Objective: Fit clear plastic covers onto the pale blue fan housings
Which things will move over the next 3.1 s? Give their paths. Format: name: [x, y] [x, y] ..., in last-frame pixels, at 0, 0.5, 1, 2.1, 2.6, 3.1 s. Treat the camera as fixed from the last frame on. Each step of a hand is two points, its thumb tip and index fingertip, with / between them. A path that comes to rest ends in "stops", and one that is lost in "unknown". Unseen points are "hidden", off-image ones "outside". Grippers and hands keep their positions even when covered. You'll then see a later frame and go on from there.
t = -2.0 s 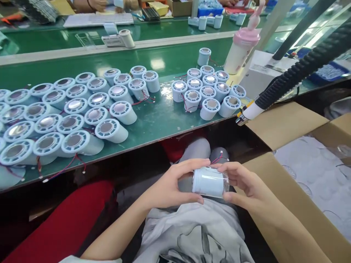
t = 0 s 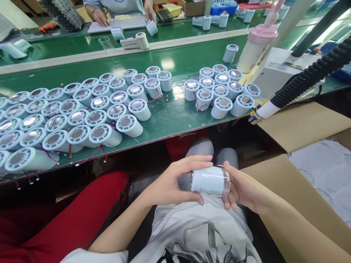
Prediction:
pale blue fan housing: [207, 181] [207, 175] [227, 140] [231, 131] [257, 150] hidden
clear plastic cover: [215, 182] [213, 176] [233, 143] [234, 133] [328, 217] hidden
left hand: [205, 210]/[214, 167] [210, 193]/[209, 159] [233, 141]/[224, 120] [234, 133]/[231, 120] [261, 156]/[255, 141] unknown
right hand: [220, 159]/[210, 182] [221, 171]/[215, 164] [227, 153]/[237, 142] [226, 146]/[241, 132] [306, 215]/outside unknown

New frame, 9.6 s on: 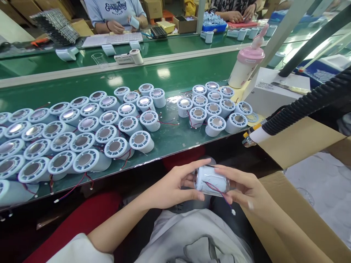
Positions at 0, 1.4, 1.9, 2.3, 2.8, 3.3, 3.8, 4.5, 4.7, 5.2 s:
pale blue fan housing: [211, 180] hidden [166, 62] stops
clear plastic cover: [215, 180] hidden [166, 65] stops
pale blue fan housing: [184, 107] [184, 107] [182, 107] [178, 121] [197, 180] [209, 180] [213, 180] [215, 186] stops
clear plastic cover: hidden hidden hidden hidden [219, 168] [222, 183] [222, 181] [224, 189] stops
right hand: [222, 196]/[214, 173] [298, 188]/[290, 184] unknown

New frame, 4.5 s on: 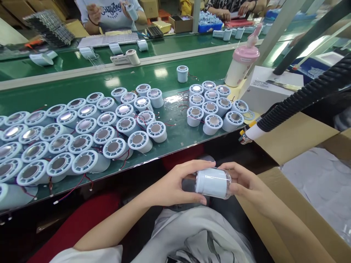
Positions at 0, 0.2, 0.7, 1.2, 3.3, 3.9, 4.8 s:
pale blue fan housing: [211, 183] [212, 183] [211, 184] [207, 178] [211, 67] stops
clear plastic cover: [218, 184] [219, 185] [217, 185] [212, 180] [210, 69] stops
pale blue fan housing: [194, 116] [194, 116] [194, 116] [194, 116] [174, 99] [200, 171] [209, 172]
clear plastic cover: hidden hidden hidden hidden [276, 168] [219, 173] [217, 174]
left hand: [208, 209]/[216, 165] [207, 209]/[217, 167] [205, 211]/[216, 168] [208, 199]/[211, 164] [174, 95]/[174, 102] [207, 171]/[209, 165] [212, 186]/[213, 159]
right hand: [224, 183]/[218, 172] [225, 176]/[219, 174] [221, 165]/[215, 190] [225, 172]/[219, 172] [285, 168]/[268, 157] [215, 181]/[212, 181] [220, 185]/[218, 171]

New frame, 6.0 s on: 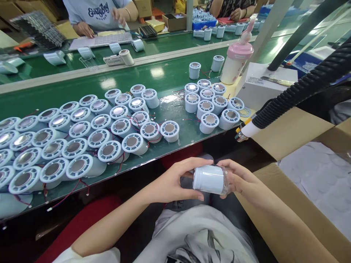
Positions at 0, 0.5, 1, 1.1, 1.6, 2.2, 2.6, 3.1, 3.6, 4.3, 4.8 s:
pale blue fan housing: [208, 180] [210, 181] [208, 177] [208, 177] [210, 176] [228, 147] [223, 148] [224, 137] [218, 147] [219, 160] [215, 163]
clear plastic cover: [216, 180] [216, 182] [213, 178] [213, 178] [214, 177] [233, 149] [228, 150] [229, 140] [222, 148] [270, 182] hidden
left hand: [206, 204]/[213, 164] [206, 205]/[215, 165] [208, 196]/[211, 162] [208, 195]/[211, 161] [205, 198]/[212, 155] [223, 157]/[231, 125] [220, 158]/[229, 135] [233, 144]/[237, 132] [204, 155]/[209, 131] [213, 167]/[215, 151] unknown
right hand: [223, 172]/[216, 169] [222, 160]/[213, 179] [221, 170]/[216, 170] [222, 177]/[219, 166] [219, 192]/[218, 171] [231, 160]/[237, 152] [229, 161]/[233, 145] [231, 152]/[233, 136] [225, 161]/[224, 139] [287, 184]/[270, 170] outside

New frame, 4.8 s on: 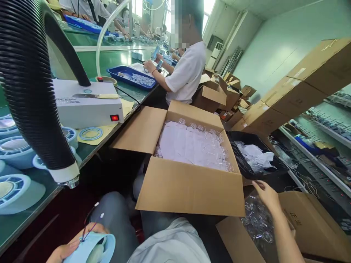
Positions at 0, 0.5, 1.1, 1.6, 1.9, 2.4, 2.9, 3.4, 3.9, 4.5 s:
clear plastic cover: hidden [219, 149] [103, 233] outside outside outside outside outside outside outside
right hand: [249, 171]/[251, 172] [213, 151]/[214, 151] [120, 232]/[81, 249] outside [86, 260]/outside outside outside outside outside outside

